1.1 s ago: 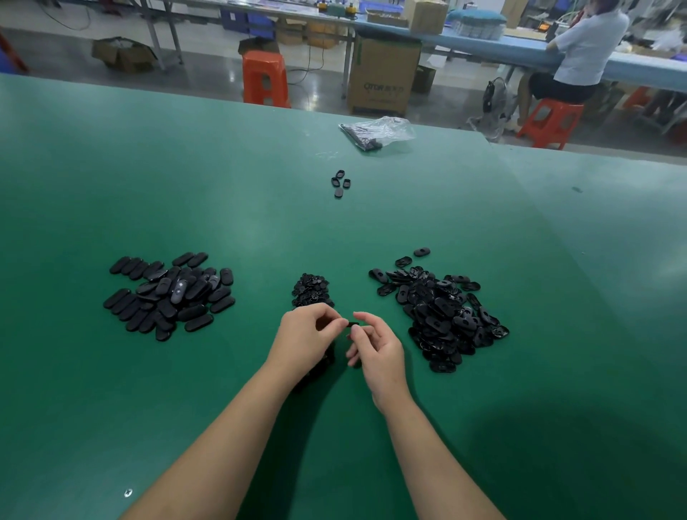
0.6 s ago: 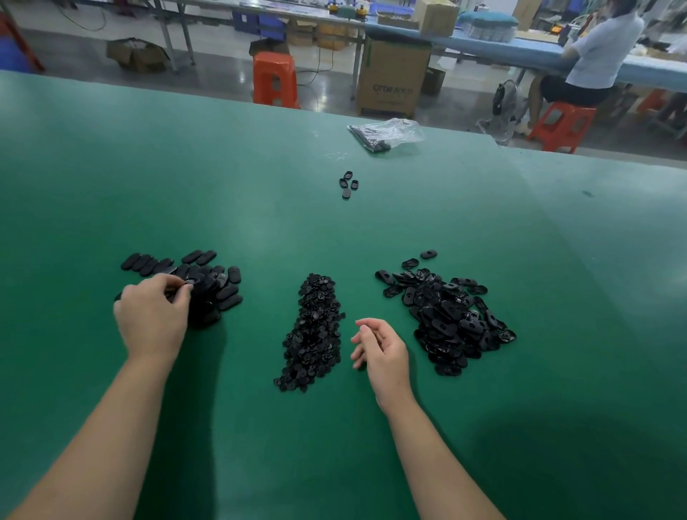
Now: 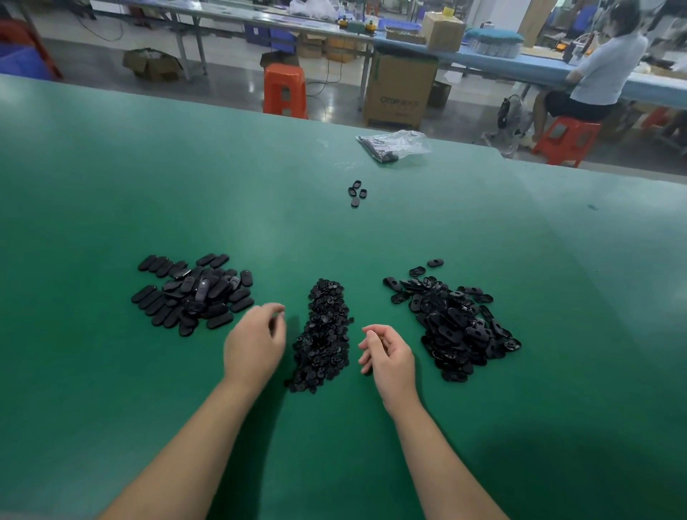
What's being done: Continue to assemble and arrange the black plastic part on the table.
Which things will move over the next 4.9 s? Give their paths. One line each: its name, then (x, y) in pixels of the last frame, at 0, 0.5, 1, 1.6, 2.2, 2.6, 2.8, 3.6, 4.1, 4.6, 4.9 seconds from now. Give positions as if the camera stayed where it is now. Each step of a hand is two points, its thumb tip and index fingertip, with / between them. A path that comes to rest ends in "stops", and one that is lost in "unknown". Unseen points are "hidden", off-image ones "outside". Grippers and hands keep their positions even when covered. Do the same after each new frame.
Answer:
black oval plastic shell: (399, 297) (399, 297) (388, 313) (374, 332) (384, 339) (379, 343) (369, 337) (366, 332) (362, 334) (364, 333) (368, 332)
small black plastic insert: hidden hidden hidden hidden hidden (282, 323) (279, 322) (285, 322) (352, 331) hidden hidden
left hand: (275, 316)/(278, 308) (296, 334)/(297, 334) (288, 326)/(290, 331) (292, 336)/(292, 332) (294, 334)/(290, 339) (280, 324)/(279, 328) (279, 326)/(281, 321) (283, 324)/(292, 320) (347, 335)/(354, 335) (351, 333)/(355, 332) (355, 328)/(359, 328)
right hand: (370, 335)/(363, 334) (367, 337)/(359, 335) (382, 306)/(390, 290) (382, 332)/(378, 326) (385, 338)/(382, 325) (377, 343)/(374, 332) (375, 332)/(371, 315) (372, 340)/(365, 327) (365, 342)/(361, 335) (365, 341)/(361, 336) (368, 340)/(366, 333)

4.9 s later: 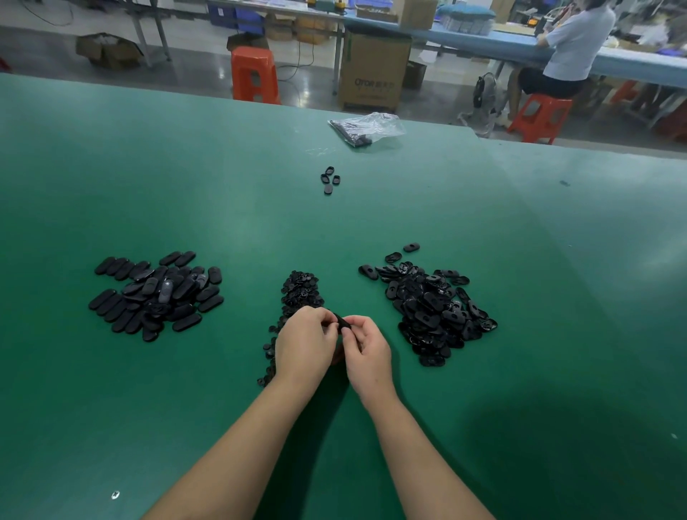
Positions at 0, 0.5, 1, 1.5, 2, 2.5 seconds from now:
black oval plastic shell: (342, 324) (348, 326) (346, 326) (348, 327) (349, 326) (266, 289)
left hand: (330, 320)/(334, 319) (330, 332)/(341, 324) (334, 327)/(339, 328) (338, 327)/(339, 331) (337, 331)/(342, 330) (263, 295)/(259, 287)

